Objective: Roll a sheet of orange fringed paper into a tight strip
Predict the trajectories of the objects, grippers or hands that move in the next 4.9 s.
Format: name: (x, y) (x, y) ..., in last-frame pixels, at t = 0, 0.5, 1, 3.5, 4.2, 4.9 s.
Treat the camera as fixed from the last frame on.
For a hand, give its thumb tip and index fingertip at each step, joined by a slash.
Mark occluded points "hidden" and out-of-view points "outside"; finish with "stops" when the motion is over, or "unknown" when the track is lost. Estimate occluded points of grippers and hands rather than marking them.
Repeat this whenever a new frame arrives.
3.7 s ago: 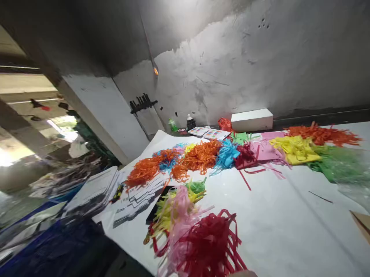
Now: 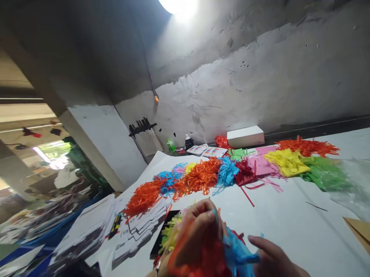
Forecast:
blue paper tassel: (238, 252) outside (231, 267) hidden hidden hidden
left hand: (214, 211)/(211, 224) outside unknown

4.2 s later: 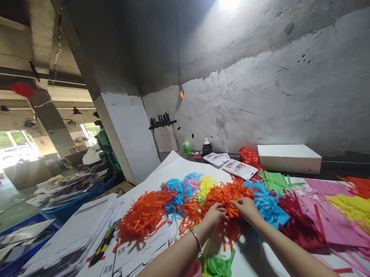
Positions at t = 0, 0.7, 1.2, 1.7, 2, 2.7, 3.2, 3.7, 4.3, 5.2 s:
left hand: (226, 206)/(227, 206) (228, 207)/(228, 208) (230, 208)/(229, 207) (235, 217)/(228, 209) (238, 217)/(229, 208) (240, 217)/(230, 209) (239, 217)/(230, 208) (239, 216)/(229, 209) (231, 208)/(229, 209) (233, 210)/(231, 210)
right hand: (230, 201)/(235, 205) (234, 202)/(235, 208) (234, 201)/(235, 207) (231, 206)/(234, 212) (232, 207)/(235, 212) (236, 203)/(238, 203) (234, 202)/(237, 207) (234, 203)/(236, 209) (239, 206)/(242, 211) (237, 223)/(236, 220)

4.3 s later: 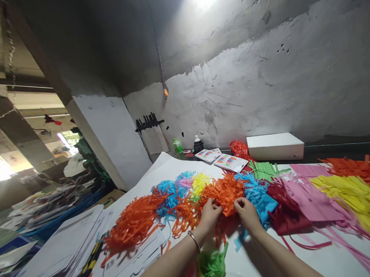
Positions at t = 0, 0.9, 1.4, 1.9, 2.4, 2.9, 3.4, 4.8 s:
orange fringed paper sheet: (227, 202) (225, 201) (226, 201) (228, 202) (232, 197) (238, 189) (248, 192) (294, 232)
stack of orange fringed paper: (223, 194) (223, 193) (224, 193) (223, 194) (224, 200) (217, 195) (212, 193) (206, 185)
left hand: (222, 203)/(222, 205) (225, 205)/(223, 205) (222, 210)/(222, 205) (227, 216)/(228, 217) (214, 188)/(214, 190) (200, 176)/(199, 177) (193, 174)/(194, 174) (186, 166)/(187, 169)
right hand: (231, 200)/(234, 205) (229, 217)/(228, 214) (233, 216)/(234, 215) (233, 221)/(234, 219) (247, 196)/(251, 198) (259, 189)/(260, 190) (267, 195)/(264, 196) (293, 240)/(289, 249)

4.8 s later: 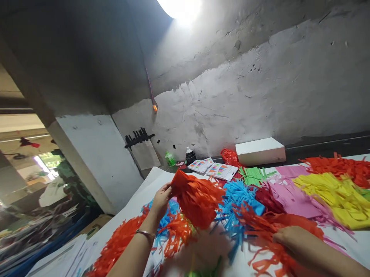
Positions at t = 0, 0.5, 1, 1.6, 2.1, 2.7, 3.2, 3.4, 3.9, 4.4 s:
orange fringed paper sheet: (280, 235) hidden hidden outside hidden hidden hidden hidden hidden hidden
stack of orange fringed paper: (198, 198) (205, 184) (216, 200) stops
left hand: (176, 180)/(177, 183) (202, 200)/(202, 200) (213, 249)/(218, 245) outside unknown

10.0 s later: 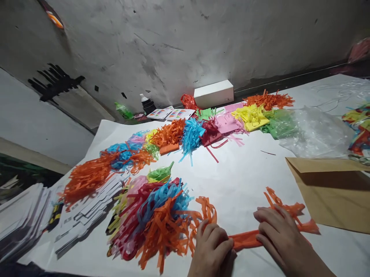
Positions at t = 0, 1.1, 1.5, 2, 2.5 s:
orange fringed paper sheet: (245, 240) (245, 246) (249, 248) (245, 250) (242, 251)
left hand: (229, 244)/(233, 245) (221, 242)/(224, 250) (226, 243)/(231, 250) (234, 250)/(236, 251) (232, 246)/(234, 254)
right hand: (262, 231)/(261, 236) (265, 237)/(264, 241) (278, 238)/(273, 229) (264, 248)/(257, 249) (262, 252)/(252, 254)

